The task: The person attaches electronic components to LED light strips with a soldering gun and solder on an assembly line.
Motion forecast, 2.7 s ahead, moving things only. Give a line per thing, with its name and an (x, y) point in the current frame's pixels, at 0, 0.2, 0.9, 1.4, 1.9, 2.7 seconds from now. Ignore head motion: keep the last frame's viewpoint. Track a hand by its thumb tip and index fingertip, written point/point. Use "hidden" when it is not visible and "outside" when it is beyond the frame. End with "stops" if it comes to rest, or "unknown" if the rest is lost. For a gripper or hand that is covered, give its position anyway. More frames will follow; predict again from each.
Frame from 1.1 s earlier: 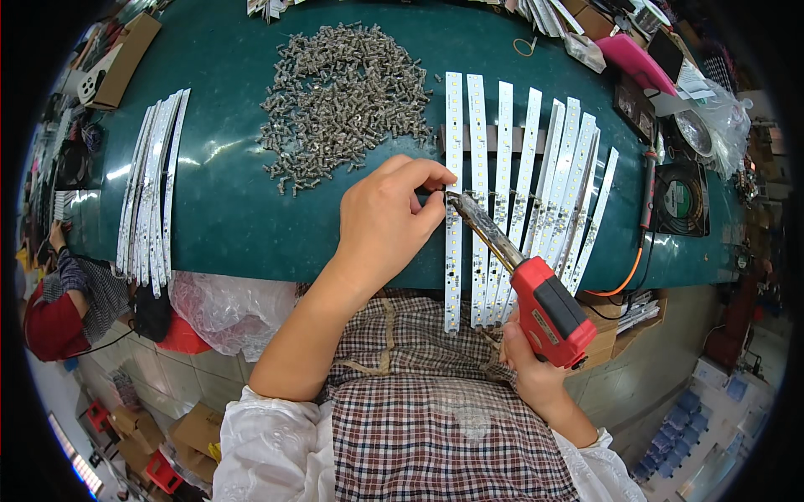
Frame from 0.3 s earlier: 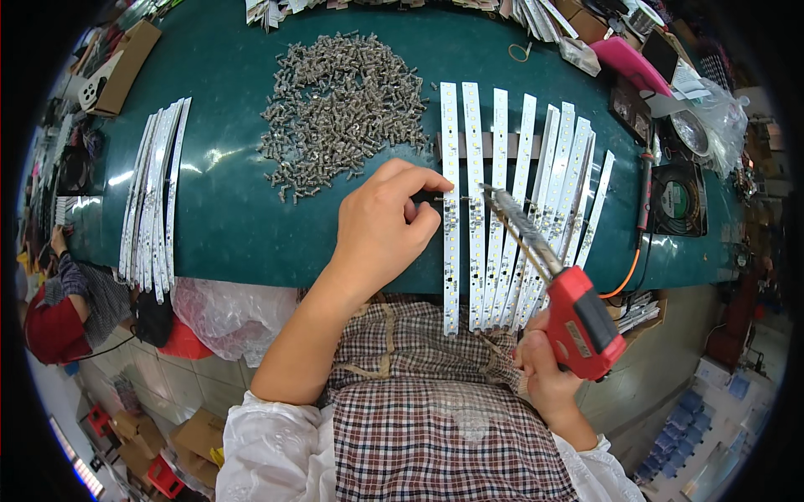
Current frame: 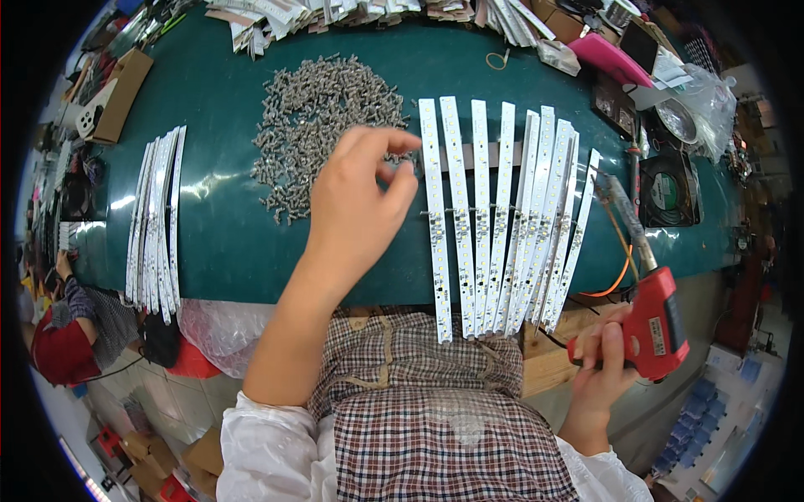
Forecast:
red soldering gun: (653, 301) (671, 307) (674, 306) (673, 307) (673, 307) (597, 289)
bunch of white LED strips: (502, 223) (502, 223) (501, 223) (519, 224) (511, 225) (510, 234)
left hand: (404, 171)/(412, 149) (462, 101)/(434, 76) (502, 107)/(469, 115) (555, 106)/(521, 98) (556, 127)/(526, 118) (579, 158)/(545, 118)
right hand: (611, 324)/(616, 313) (630, 326)/(633, 315) (640, 322)/(642, 309) (638, 324)/(641, 310) (641, 322)/(643, 309) (558, 297)/(595, 290)

